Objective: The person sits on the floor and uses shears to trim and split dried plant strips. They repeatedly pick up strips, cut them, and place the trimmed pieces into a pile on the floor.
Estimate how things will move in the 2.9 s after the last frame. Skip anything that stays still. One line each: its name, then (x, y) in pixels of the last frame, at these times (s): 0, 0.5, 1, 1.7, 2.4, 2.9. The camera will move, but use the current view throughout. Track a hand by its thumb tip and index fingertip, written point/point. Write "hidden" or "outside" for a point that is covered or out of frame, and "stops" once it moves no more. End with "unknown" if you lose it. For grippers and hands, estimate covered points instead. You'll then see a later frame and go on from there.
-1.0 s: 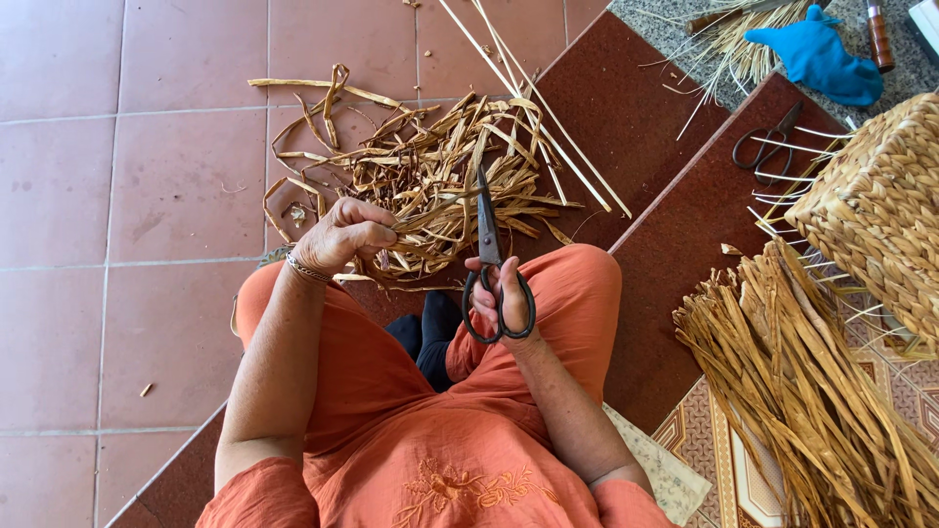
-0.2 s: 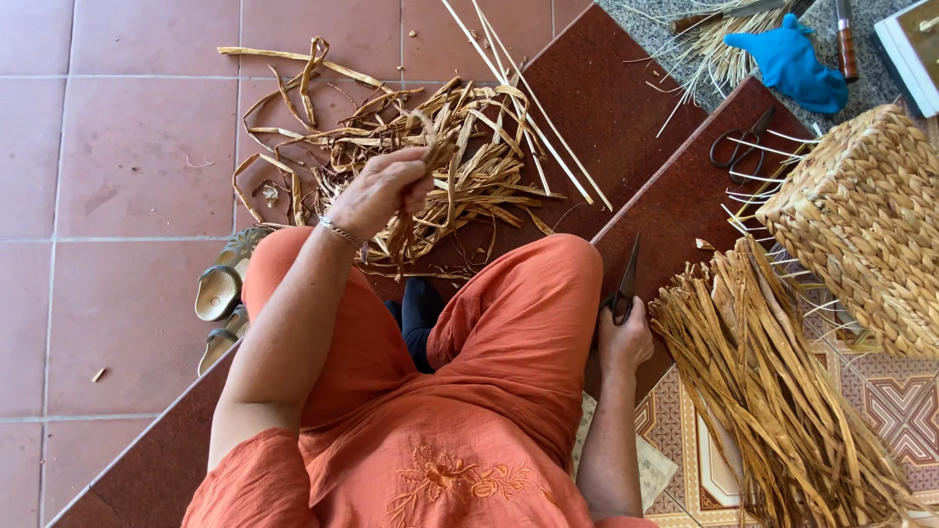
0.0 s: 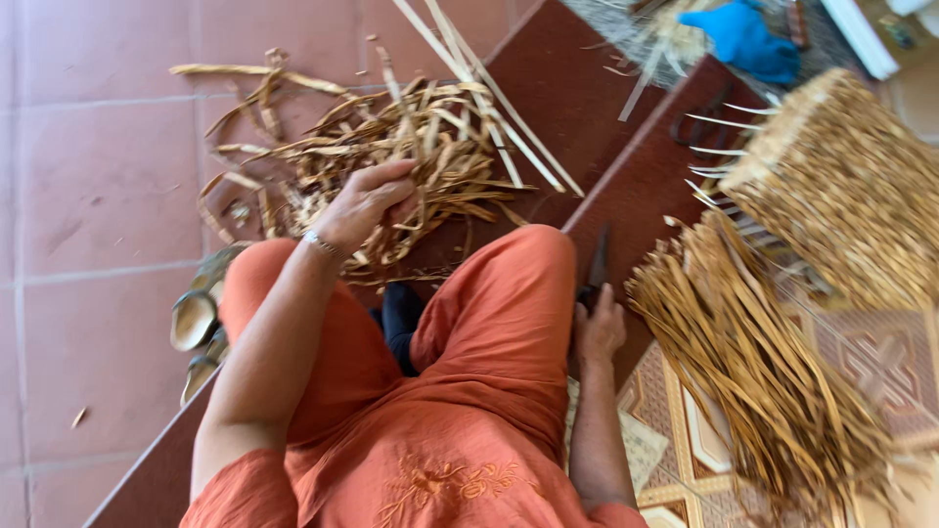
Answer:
large black shears: (594, 279) (606, 294) stops
long dried plant strip: (403, 135) (457, 172) (509, 190) (765, 367) hidden hidden
left hand: (414, 182)/(415, 193) (454, 233)/(477, 214) (477, 267)/(494, 213) (625, 303)/(646, 271) (469, 179)/(476, 167) (436, 153)/(437, 148)
right hand: (579, 307)/(609, 284) (566, 266)/(569, 264) (517, 245)/(500, 247) (934, 453)/(938, 450) (780, 454)/(768, 484) (657, 326)/(660, 311)

